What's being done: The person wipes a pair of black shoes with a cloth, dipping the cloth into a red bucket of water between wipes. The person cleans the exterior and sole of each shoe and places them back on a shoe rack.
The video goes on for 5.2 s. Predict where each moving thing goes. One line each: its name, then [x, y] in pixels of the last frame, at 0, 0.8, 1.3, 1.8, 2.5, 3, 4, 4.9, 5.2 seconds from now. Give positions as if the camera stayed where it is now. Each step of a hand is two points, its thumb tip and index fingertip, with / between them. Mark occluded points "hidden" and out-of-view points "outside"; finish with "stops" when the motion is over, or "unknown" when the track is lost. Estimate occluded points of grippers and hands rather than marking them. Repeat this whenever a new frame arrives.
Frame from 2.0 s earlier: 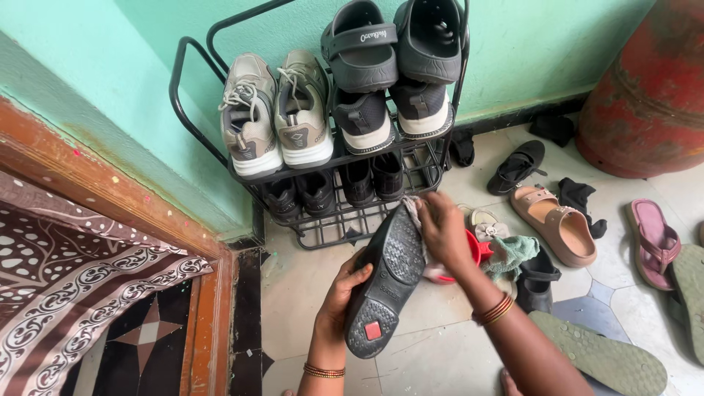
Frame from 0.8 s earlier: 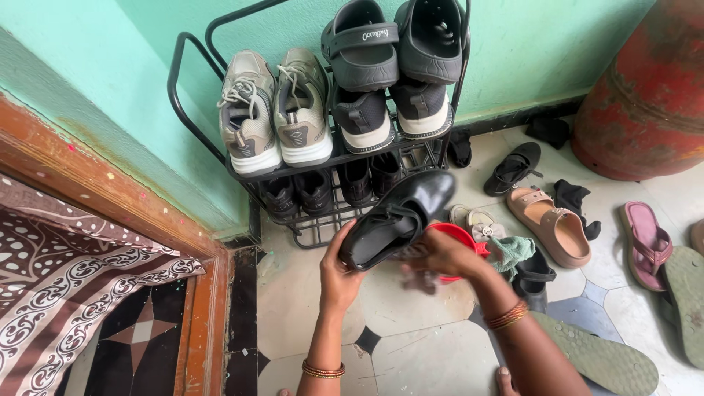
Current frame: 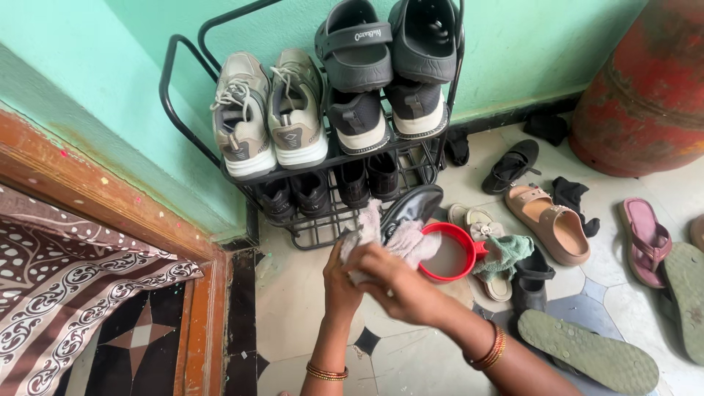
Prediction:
glossy black strap shoe: [405, 215] [399, 250] [393, 234] [396, 217] [410, 220] [411, 222] [418, 250] [398, 242] [386, 223]
pinkish-grey rag: [394, 240] [434, 223] [445, 230] [452, 207] [457, 206] [447, 210] stops
green cloth: [505, 252] [505, 252] [505, 252] [505, 252] [505, 252] [506, 238] [454, 176] [443, 170] [421, 217]
left hand: [368, 261]/[358, 239] [382, 267]/[376, 234] [364, 261]/[352, 230] [381, 262]/[368, 236] [400, 259]/[379, 239] [405, 263]/[377, 234] [414, 279]/[409, 245] [383, 269]/[386, 247] [375, 257]/[379, 240]
right hand: [366, 290]/[351, 273] [452, 191]/[443, 186] [457, 193]/[453, 186] [469, 180]/[458, 174] [466, 186]/[462, 176] [498, 223]/[506, 222] [438, 198]/[430, 179] [435, 203]/[430, 185] [417, 247]/[411, 232]

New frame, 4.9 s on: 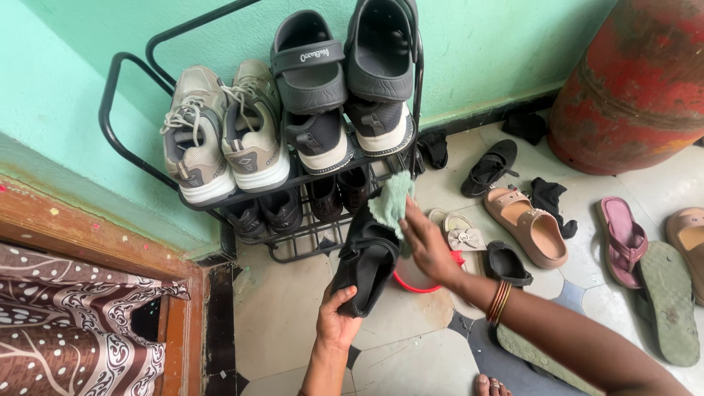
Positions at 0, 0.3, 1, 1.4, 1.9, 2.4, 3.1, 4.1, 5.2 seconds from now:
glossy black strap shoe: [366, 260] [355, 240] [373, 250] [385, 235] [378, 222] [368, 238] [388, 237] [365, 233] [401, 240]
green cloth: [392, 201] [378, 243] [388, 229] [359, 302] [391, 255] [389, 269] [425, 302] [433, 263] [417, 229]
left hand: [350, 289]/[355, 264] [342, 277]/[348, 257] [333, 269]/[360, 250] [333, 268]/[358, 255] [360, 268]/[363, 245] [342, 274]/[358, 250] [360, 263]/[361, 242] [370, 250]/[348, 242] [389, 243]/[398, 225]
right hand: [401, 220]/[397, 202] [384, 265]/[381, 248] [398, 266]/[388, 253] [383, 340]/[359, 330] [374, 284]/[380, 263] [376, 316]/[375, 277] [400, 288]/[408, 248] [426, 249]/[438, 235] [411, 264]/[404, 238]

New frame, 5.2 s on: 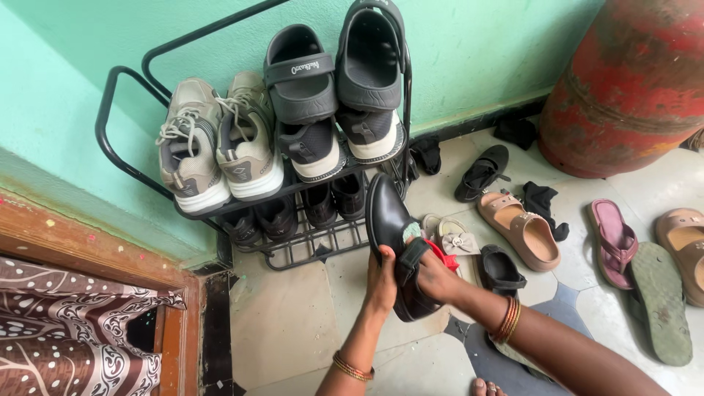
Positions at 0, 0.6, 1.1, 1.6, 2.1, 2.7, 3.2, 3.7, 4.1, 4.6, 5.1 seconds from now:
glossy black strap shoe: [397, 244] [378, 251] [395, 271] [379, 250] [400, 282] [373, 248] [372, 249] [361, 234] [380, 253] [379, 260] [357, 235]
green cloth: [412, 233] [408, 298] [421, 324] [372, 262] [410, 211] [403, 260] [405, 222] [385, 292] [426, 263] [432, 233] [382, 296]
left hand: [384, 248]/[394, 229] [362, 238]/[364, 215] [389, 251]/[393, 230] [359, 251]/[367, 232] [367, 253]/[403, 245] [340, 246]/[370, 233] [350, 243]/[340, 227] [342, 239]/[344, 225] [396, 271]/[380, 231] [380, 266]/[374, 242] [339, 257]/[390, 264]
right hand: [408, 268]/[400, 242] [405, 293]/[402, 293] [419, 344]/[427, 326] [387, 279]/[366, 258] [407, 206]/[403, 185] [410, 264]/[408, 250] [409, 268]/[409, 240] [394, 321]/[399, 294] [411, 251]/[399, 238] [434, 205]/[437, 210] [415, 344]/[412, 336]

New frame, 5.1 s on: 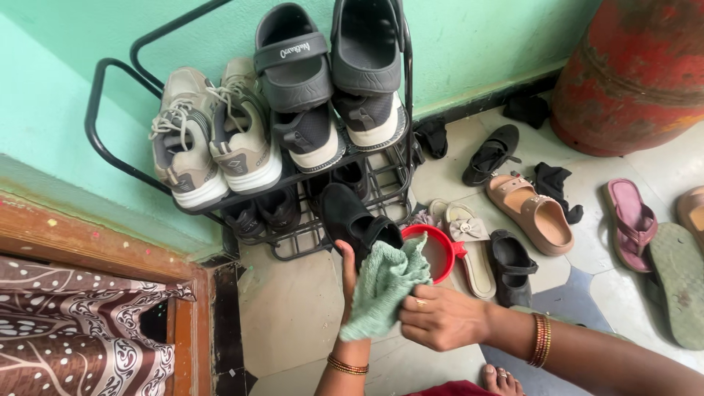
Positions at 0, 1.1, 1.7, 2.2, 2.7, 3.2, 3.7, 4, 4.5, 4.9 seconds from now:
glossy black strap shoe: [357, 225] [387, 257] [395, 210] [389, 177] [390, 170] stops
green cloth: [384, 286] [411, 243] [453, 296] [415, 228] [421, 223] [408, 218] [404, 219] [402, 217] [480, 220] [473, 224]
left hand: [341, 248]/[392, 253] [358, 243]/[399, 235] [367, 200]/[382, 194] [359, 196]/[355, 168] [365, 195]/[346, 166] [360, 190]/[351, 158] [356, 188]/[347, 156] [356, 197]/[349, 158] [368, 180]/[355, 152] [405, 200]/[393, 166]
right hand: [418, 333]/[415, 325] [410, 260]/[418, 258] [411, 272]/[418, 242] [396, 206]/[400, 184] [396, 190]/[402, 166] [394, 195]/[402, 170] [395, 192]/[401, 171] [395, 192]/[404, 156] [496, 186]/[501, 184] [472, 196]/[479, 165]

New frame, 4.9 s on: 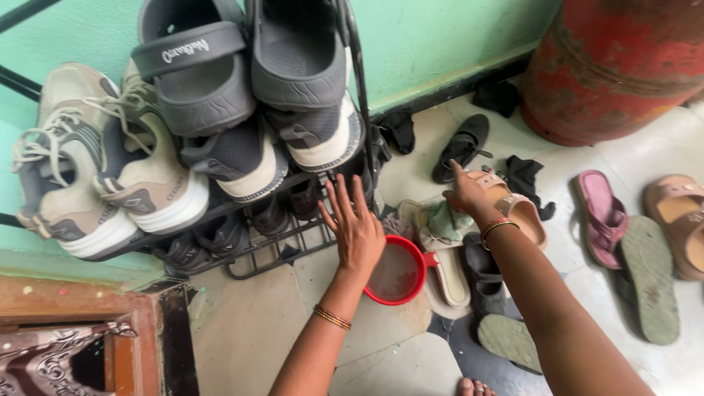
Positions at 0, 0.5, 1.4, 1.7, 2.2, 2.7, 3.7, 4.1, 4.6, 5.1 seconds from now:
dusty black strap shoe: [461, 147] [441, 162] [440, 168] [441, 156] [384, 251] [327, 281] [326, 287] [332, 283] [339, 281] [350, 298]
green cloth: [447, 222] [447, 219] [478, 192] [462, 185] [423, 326] [436, 207] [428, 205] stops
cream sandal with bow: [449, 264] [449, 264] [449, 264] [449, 264] [449, 264] [449, 264] [449, 264] [449, 264] [449, 264] [467, 250]
left hand: [370, 215]/[353, 177] [382, 227]/[375, 194] [411, 225]/[408, 196] [414, 213]/[403, 195] [377, 271]/[363, 235] [291, 278]/[310, 272] [327, 283]/[323, 303] [332, 282]/[329, 304] [331, 284]/[330, 281] [328, 297]/[341, 281]
right hand: [445, 195]/[453, 161] [447, 186]/[457, 169] [448, 208]/[448, 199] [446, 206]/[446, 201] [438, 291]/[435, 278] [407, 231]/[408, 219] [387, 274]/[371, 269] [409, 220]/[407, 220] [415, 236]/[418, 237] [441, 258]/[432, 238]

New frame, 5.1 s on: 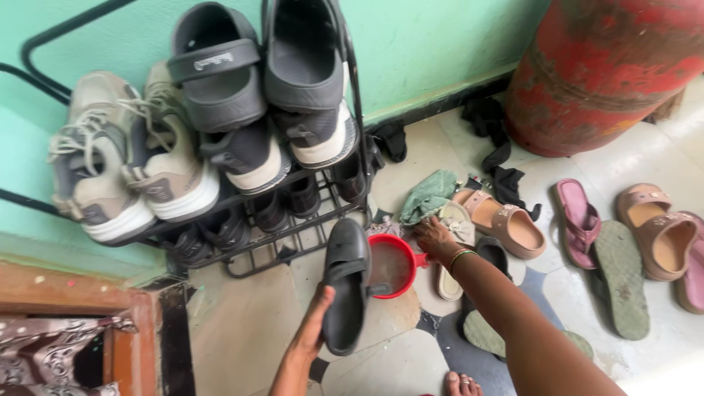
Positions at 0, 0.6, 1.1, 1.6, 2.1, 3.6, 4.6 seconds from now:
dusty black strap shoe: [347, 286] [333, 282] [333, 285] [334, 290] [333, 291] [347, 288] [360, 304]
pinkish-grey rag: [384, 224] [421, 220] [430, 239] [383, 276] [384, 264] [358, 267] [350, 227]
cream sandal with bow: [453, 247] [452, 262] stops
left hand: [327, 288]/[338, 277] [318, 296]/[341, 280] [315, 305]/[328, 282] [330, 308]/[320, 280] [333, 309]/[318, 283] [360, 306]/[332, 283] [357, 319]/[348, 281]
right hand: [431, 260]/[423, 241] [438, 212]/[442, 209] [438, 249]/[427, 238] [389, 291]/[369, 279] [384, 270]/[380, 244] [354, 289]/[353, 267] [351, 223]/[348, 217]

